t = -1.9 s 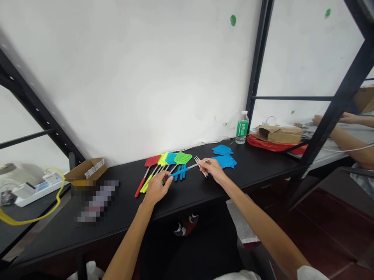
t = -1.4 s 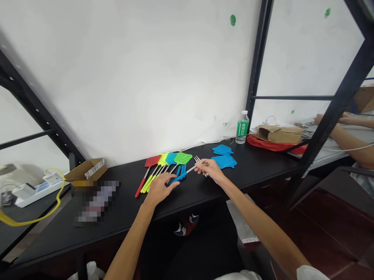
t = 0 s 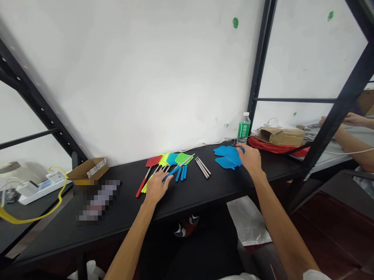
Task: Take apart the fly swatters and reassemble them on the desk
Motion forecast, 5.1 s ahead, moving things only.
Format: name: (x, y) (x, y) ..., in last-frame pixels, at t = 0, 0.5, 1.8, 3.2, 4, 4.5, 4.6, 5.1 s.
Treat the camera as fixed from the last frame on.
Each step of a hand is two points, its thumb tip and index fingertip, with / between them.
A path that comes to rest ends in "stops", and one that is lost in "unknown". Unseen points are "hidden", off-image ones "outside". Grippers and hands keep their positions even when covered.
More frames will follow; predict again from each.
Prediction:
metal swatter rod: (186, 160) (188, 160) (191, 164) (191, 167) stops
blue swatter head: (233, 156) (239, 154) (214, 154) (214, 154) (214, 155) (212, 156) (212, 156) (210, 158)
right hand: (238, 148)/(237, 146) (243, 150)/(244, 148) (220, 154)/(221, 145) (220, 154)/(220, 146) (219, 154)/(218, 146) (216, 156)/(217, 147) (216, 156)/(217, 148) (213, 158)/(213, 149)

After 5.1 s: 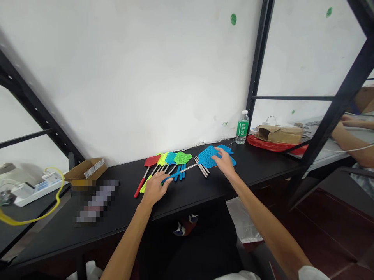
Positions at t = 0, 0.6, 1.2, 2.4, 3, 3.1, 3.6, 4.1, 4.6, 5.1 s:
metal swatter rod: (188, 168) (179, 167) (173, 170) (174, 170) (174, 170) (174, 170) hidden hidden hidden hidden
blue swatter head: (208, 157) (195, 156) (184, 159) stops
metal swatter rod: hidden hidden (203, 165) (202, 164) (207, 157) (209, 156) (211, 156) (212, 156) (210, 158) (202, 161)
left hand: (172, 179)/(172, 178) (171, 177)/(171, 175) (167, 177)/(168, 174) (174, 180)/(172, 179) (169, 177)/(169, 175) (169, 176)/(169, 174) (170, 176)/(170, 174) stops
right hand: (211, 157)/(212, 148) (205, 161)/(204, 150) (205, 162)/(203, 157) (207, 171)/(207, 172) (208, 162)/(208, 163) (207, 162)/(208, 163) (205, 163)/(205, 163) (205, 161)/(205, 160) (207, 155)/(205, 158) (207, 155)/(202, 159)

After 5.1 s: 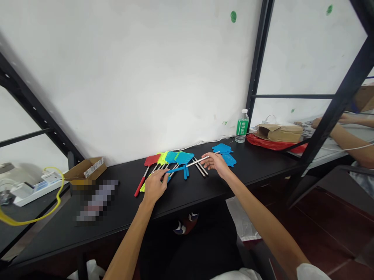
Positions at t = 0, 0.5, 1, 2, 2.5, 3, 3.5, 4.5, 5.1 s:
blue swatter handle: (176, 170) (176, 170) (176, 171) (176, 171) (176, 172) (176, 172) (175, 172) (175, 173) (173, 179)
metal swatter rod: (202, 159) (201, 160) (200, 161) (200, 161) (198, 162) (197, 163) (192, 163) (192, 168) (187, 174)
left hand: (168, 174)/(170, 170) (168, 174)/(171, 170) (168, 174)/(171, 170) (170, 176)/(173, 172) (172, 177)/(173, 172) (170, 175)/(173, 171) (168, 175)/(171, 170) (169, 176)/(172, 173) (176, 180)/(177, 177)
right hand: (207, 154)/(202, 158) (206, 154)/(201, 159) (207, 154)/(202, 158) (203, 155)/(198, 160) (199, 157)/(194, 163) (196, 159)/(192, 163) (199, 162)/(198, 161) (197, 164)/(201, 171) (192, 172)/(193, 174)

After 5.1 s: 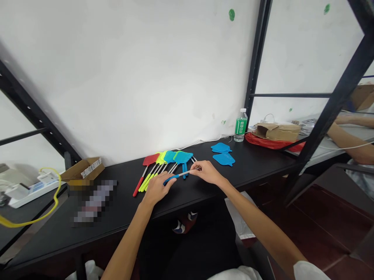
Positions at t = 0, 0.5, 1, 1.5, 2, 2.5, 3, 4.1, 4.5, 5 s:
blue swatter handle: (171, 179) (164, 170) (166, 173) (166, 173) (167, 176) stops
metal swatter rod: (185, 173) (175, 159) (179, 163) (179, 163) (181, 165) stops
blue swatter head: (224, 159) (224, 159) (219, 158) (222, 150) (218, 152) (210, 152) (203, 154) (200, 155) stops
left hand: (174, 179)/(175, 177) (164, 173)/(165, 167) (168, 175)/(170, 167) (168, 175)/(171, 168) (169, 176)/(172, 169) stops
right hand: (190, 172)/(191, 173) (212, 154)/(213, 151) (217, 163)/(222, 152) (224, 152)/(223, 149) (225, 148)/(225, 149) (214, 155)/(216, 146) (207, 153)/(209, 154) (204, 155)/(205, 152) (203, 156)/(202, 158) (206, 153)/(205, 148)

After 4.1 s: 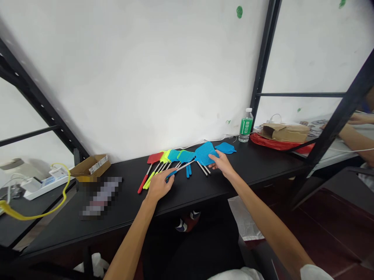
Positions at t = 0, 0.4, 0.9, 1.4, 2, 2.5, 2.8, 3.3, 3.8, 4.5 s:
metal swatter rod: (186, 165) (185, 166) (186, 166) (185, 167) (185, 168) (180, 163) (174, 165) hidden hidden hidden
blue swatter head: (205, 154) (204, 155) (206, 157) (206, 156) (205, 159) (196, 152) (186, 156) stops
blue swatter handle: (188, 172) (188, 172) (188, 172) (188, 172) (188, 172) (188, 172) (188, 172) (188, 172) (188, 172) (194, 168)
left hand: (173, 176)/(177, 169) (174, 176)/(177, 170) (175, 174)/(176, 171) (174, 174)/(176, 170) (175, 175)/(177, 171) (171, 172)/(173, 167) (165, 172)/(167, 168) (166, 173)/(168, 172) (190, 171)/(187, 165) (195, 171)/(196, 167)
right hand: (209, 154)/(210, 151) (208, 155)/(207, 157) (211, 152)/(210, 148) (214, 153)/(212, 152) (213, 156)/(211, 156) (208, 159)/(207, 153) (205, 164)/(204, 160) (204, 170)/(206, 169) (206, 168)/(208, 170) (206, 165)/(207, 168)

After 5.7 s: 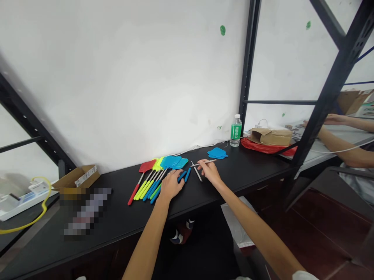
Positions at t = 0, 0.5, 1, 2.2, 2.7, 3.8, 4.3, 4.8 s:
blue swatter handle: (182, 176) (181, 171) (181, 172) (181, 172) (177, 170) (180, 176) stops
metal swatter rod: (203, 163) (201, 162) (202, 161) (197, 158) (177, 152) (193, 167) (185, 167) (185, 168)
right hand: (200, 162)/(198, 164) (200, 160)/(196, 162) (201, 157)/(196, 162) (194, 164)/(191, 163) (194, 166)/(191, 165) (193, 165)/(194, 169) (215, 157)/(218, 150) (216, 152)/(217, 153)

